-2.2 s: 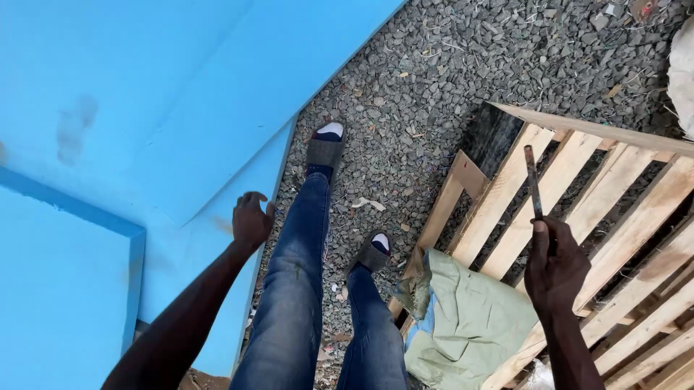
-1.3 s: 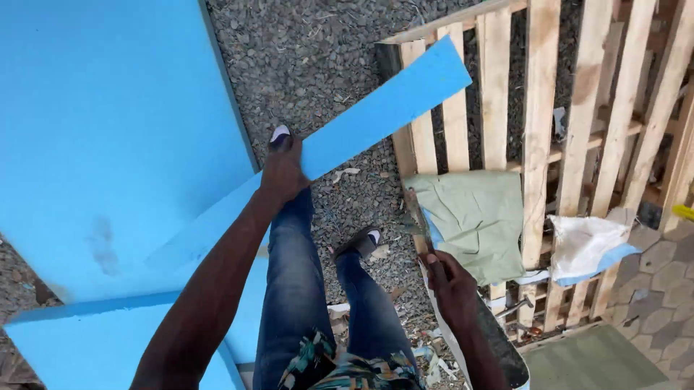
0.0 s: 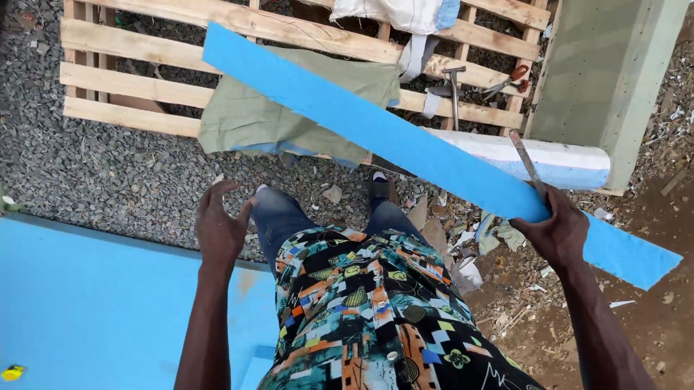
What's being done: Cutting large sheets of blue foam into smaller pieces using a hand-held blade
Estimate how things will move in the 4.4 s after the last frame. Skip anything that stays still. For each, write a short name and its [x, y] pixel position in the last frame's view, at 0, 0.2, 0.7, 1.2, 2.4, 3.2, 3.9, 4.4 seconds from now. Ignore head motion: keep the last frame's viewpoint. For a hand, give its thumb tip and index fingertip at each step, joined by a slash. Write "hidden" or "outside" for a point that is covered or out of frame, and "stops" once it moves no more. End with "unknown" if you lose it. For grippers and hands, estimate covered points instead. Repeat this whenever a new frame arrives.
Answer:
long blue foam strip: [434, 159] [461, 151] [500, 150] [579, 173] [612, 179] [602, 183] [639, 185] [639, 185]
thin metal cutting blade: [528, 166] [582, 155] [621, 151] [666, 155] [521, 153] [487, 144] [635, 144] [635, 146]
left hand: [251, 203]/[235, 189] [286, 170]/[268, 167] [369, 110]/[345, 99] [484, 138]/[455, 148] [507, 167]/[482, 159] [507, 166]/[483, 159] [583, 133]/[605, 130] [642, 154]/[619, 137]
right hand: [517, 222]/[532, 189] [572, 209]/[583, 172] [626, 197]/[630, 162] [669, 196]/[684, 171] [536, 157]/[538, 149] [500, 146]/[502, 139] [638, 145]/[619, 144] [653, 170]/[637, 165]

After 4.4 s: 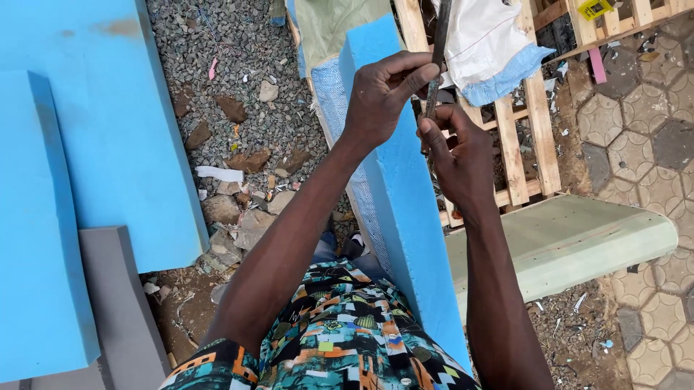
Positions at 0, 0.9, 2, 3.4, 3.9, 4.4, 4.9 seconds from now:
thin metal cutting blade: [437, 65] [371, 36] [368, 44] [376, 58] [383, 74] [382, 73] [375, 59]
left hand: [432, 74]/[439, 63] [354, 34]/[353, 23] [355, 35]/[350, 23] [357, 45]/[378, 34] [364, 33]/[377, 24] [379, 47]/[377, 29] [373, 52]/[378, 31]
right hand: [423, 120]/[422, 130] [376, 60]/[387, 62] [376, 73]/[385, 76] [385, 93]/[392, 90] [393, 113]/[400, 110] [392, 106]/[402, 110] [387, 94]/[394, 94]

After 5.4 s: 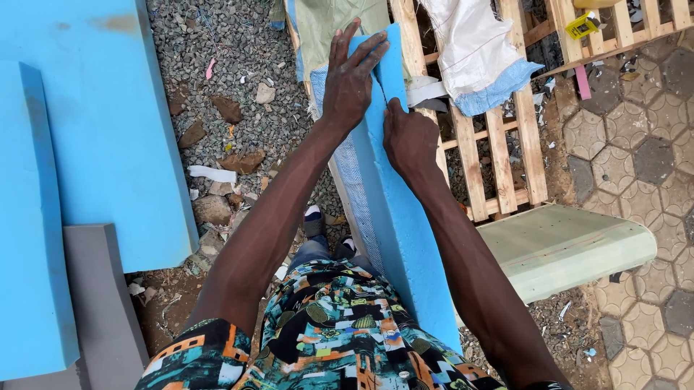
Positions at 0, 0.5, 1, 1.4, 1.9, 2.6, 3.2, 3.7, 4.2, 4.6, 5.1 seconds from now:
long blue foam strip: [399, 195] [396, 196] [396, 200] [403, 232] [411, 250] [420, 280] [418, 281] [417, 277] [425, 283] [407, 232] [384, 225]
thin metal cutting blade: [382, 89] [392, 135] [403, 179] [405, 186] [420, 240] [424, 264] [426, 279] [425, 279] [438, 313] [420, 242] [380, 210]
left hand: [364, 61]/[389, 42] [362, 58]/[392, 40] [400, 136]/[403, 132] [400, 155]/[409, 141] [388, 151]/[410, 140] [411, 238]/[428, 228] [402, 238]/[425, 228] [396, 231]/[425, 222] [409, 247]/[391, 250] [381, 170]/[381, 180] [380, 189]/[376, 191]
right hand: [387, 110]/[393, 111] [397, 154]/[404, 154] [403, 201]/[414, 198] [409, 207]/[415, 206] [425, 260]/[431, 259] [431, 288]/[435, 282] [428, 295]/[433, 289] [426, 294]/[432, 287] [440, 326]/[444, 326] [420, 254]/[427, 251] [382, 223]/[388, 219]

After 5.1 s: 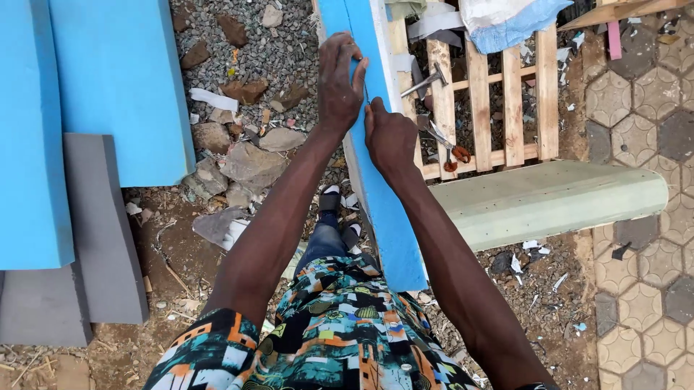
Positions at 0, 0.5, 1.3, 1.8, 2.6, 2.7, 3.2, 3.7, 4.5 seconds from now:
long blue foam strip: [367, 103] [375, 112] [386, 119] [389, 118] [376, 44] [379, 41] [375, 47] [386, 55] [389, 66]
thin metal cutting blade: [367, 94] [385, 146] [408, 214] [410, 214] [397, 120] [396, 122] [396, 140] [411, 163] hidden
left hand: [365, 57]/[360, 58] [372, 68]/[379, 62] [374, 63]/[392, 57] [384, 131]/[375, 148] [388, 66]/[384, 70] [386, 69]/[386, 71] [378, 78]/[390, 69] [385, 72]/[402, 55] [385, 72]/[401, 56]
right hand: [367, 108]/[374, 107] [386, 163]/[394, 162] [409, 232]/[416, 229] [411, 229]/[415, 236] [399, 134]/[405, 143] [398, 138]/[403, 145] [401, 159]/[406, 153] [412, 176]/[416, 172] [422, 210]/[425, 206]

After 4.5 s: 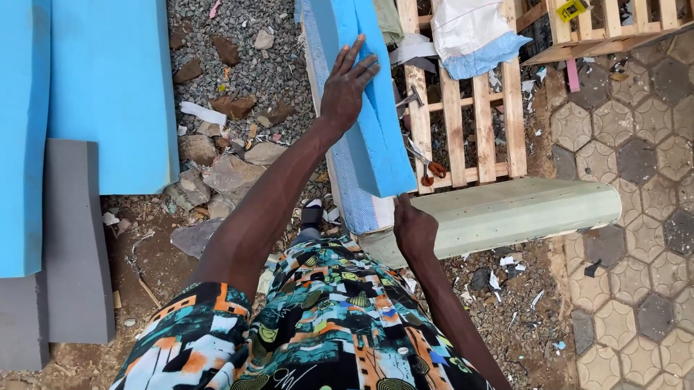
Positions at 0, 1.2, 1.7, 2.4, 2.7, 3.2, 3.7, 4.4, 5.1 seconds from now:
long blue foam strip: [367, 67] [367, 39] [383, 64] [408, 104] [381, 84] [361, 72] [342, 32] [350, 39] [348, 45]
thin metal cutting blade: hidden [439, 246] [535, 203] [467, 110] [414, 104] [379, 92] [369, 46] outside outside
left hand: [363, 72]/[377, 58] [406, 100]/[426, 98] unknown
right hand: [398, 203]/[401, 200] [437, 283]/[436, 285] [510, 244]/[502, 249] [461, 191]/[500, 117] [404, 163]/[436, 125] [363, 136]/[400, 115] [393, 58]/[396, 76] outside outside

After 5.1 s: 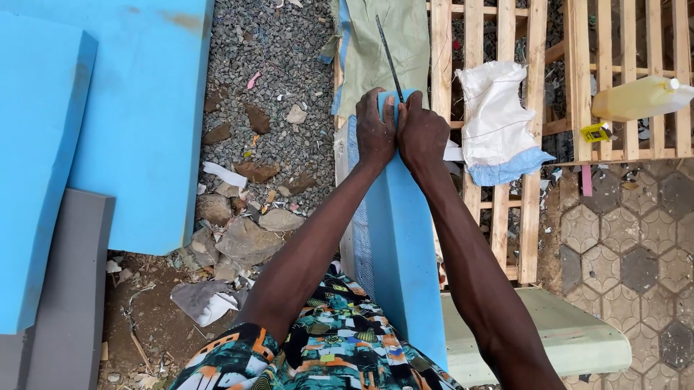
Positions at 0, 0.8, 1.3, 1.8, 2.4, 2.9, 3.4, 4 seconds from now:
long blue foam strip: [403, 233] [408, 231] [408, 232] [409, 233] [408, 239] [410, 213] [412, 206] [417, 199]
thin metal cutting blade: [390, 63] [397, 74] [403, 111] [409, 155] [414, 189] [418, 121] [421, 109] [425, 109]
left hand: [390, 97]/[385, 88] [392, 97]/[388, 88] [391, 98]/[387, 88] [390, 97]/[387, 89] [396, 93]/[391, 85] [404, 35]/[387, 21] [409, 88]/[397, 89] [428, 82]/[430, 77]
right hand: [398, 104]/[409, 110] [404, 117]/[412, 123] [409, 150]/[415, 154] [413, 180]/[417, 185] [414, 210]/[417, 215] [420, 139]/[424, 142] [421, 132]/[424, 142] [425, 124]/[427, 130]

